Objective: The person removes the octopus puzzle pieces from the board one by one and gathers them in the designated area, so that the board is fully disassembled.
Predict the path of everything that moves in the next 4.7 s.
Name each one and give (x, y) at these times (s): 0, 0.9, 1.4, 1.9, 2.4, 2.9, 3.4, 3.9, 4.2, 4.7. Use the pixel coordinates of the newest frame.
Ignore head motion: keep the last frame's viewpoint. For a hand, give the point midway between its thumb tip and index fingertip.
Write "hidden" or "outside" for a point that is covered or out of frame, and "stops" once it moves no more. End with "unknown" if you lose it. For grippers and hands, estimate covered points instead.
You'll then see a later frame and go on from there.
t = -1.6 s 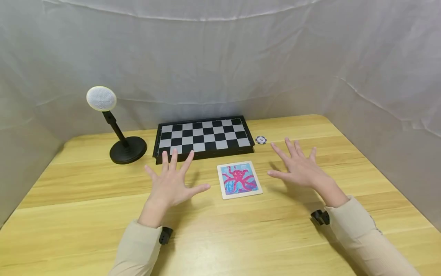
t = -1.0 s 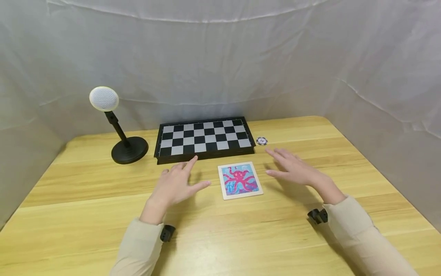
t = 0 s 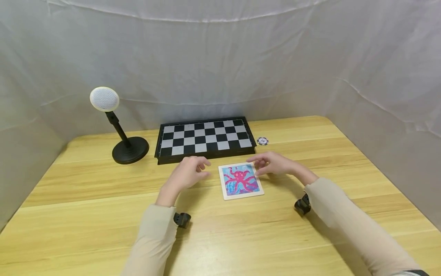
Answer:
left hand: (211, 170) (225, 168) (226, 171) (226, 171) (226, 172) (226, 173) (226, 173) (226, 172) (227, 171) (227, 167)
right hand: (253, 168) (248, 172) (247, 173) (246, 174) stops

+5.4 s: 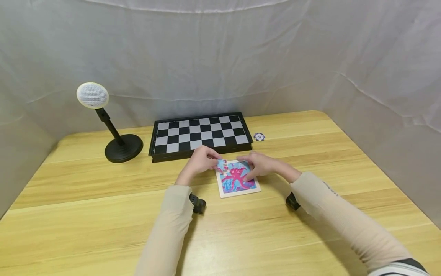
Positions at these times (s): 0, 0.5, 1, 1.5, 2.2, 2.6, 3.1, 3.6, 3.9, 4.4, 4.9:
light blue corner puzzle piece with pink tabs: (221, 165) (212, 165) (194, 167) (181, 170) (179, 174) stops
left hand: (222, 161) (211, 161) (194, 163) (180, 166) (177, 169) (181, 165) (198, 160) (219, 163) (226, 166) (229, 171) (229, 169)
right hand: (240, 169) (242, 170) (242, 171) (244, 170) (247, 171) stops

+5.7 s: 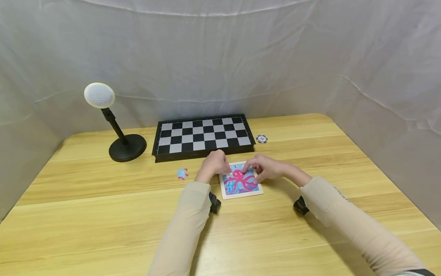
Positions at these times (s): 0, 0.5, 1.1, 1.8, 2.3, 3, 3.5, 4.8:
blue edge puzzle piece with pink octopus head: (236, 168) (236, 167) (227, 161) (209, 163) (198, 165) (197, 169) stops
left hand: (228, 171) (230, 170) (223, 159) (206, 161) (195, 164) (193, 168) (195, 164) (231, 165)

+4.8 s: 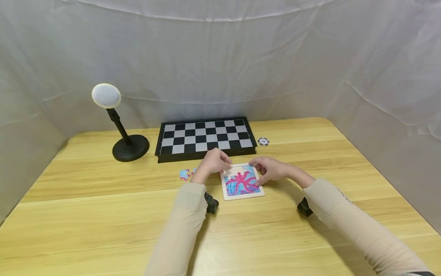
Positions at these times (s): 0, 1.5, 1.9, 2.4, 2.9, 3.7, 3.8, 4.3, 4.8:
blue corner puzzle piece with pink tentacle tip: (248, 169) (248, 169) (249, 168) (250, 168) (249, 167) (235, 162) (233, 161) (219, 163) (215, 166)
left hand: (233, 166) (247, 173) (246, 172) (246, 171) (245, 170) (235, 159) (232, 159) (219, 161) (214, 164)

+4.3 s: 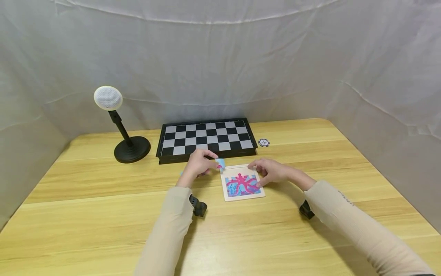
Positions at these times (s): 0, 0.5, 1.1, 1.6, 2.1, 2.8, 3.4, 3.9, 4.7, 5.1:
left hand: (220, 162) (214, 165) (213, 167) (213, 165) (215, 167) (226, 172) (228, 179) stops

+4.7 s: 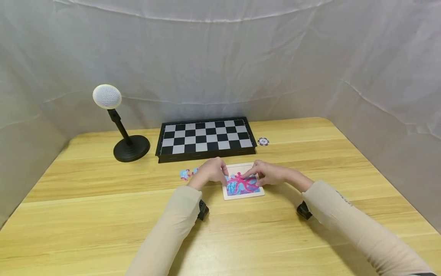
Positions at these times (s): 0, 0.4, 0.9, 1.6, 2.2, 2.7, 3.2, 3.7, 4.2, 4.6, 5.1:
blue edge puzzle piece with pink tentacles: (231, 180) (231, 180) (231, 180) (231, 179) (231, 179) (230, 177) (226, 177) (208, 176) (194, 180) (186, 184) (185, 185)
left hand: (227, 181) (227, 180) (228, 179) (228, 178) (228, 178) (227, 174) (223, 172) (206, 172) (192, 175) (183, 180) (183, 181)

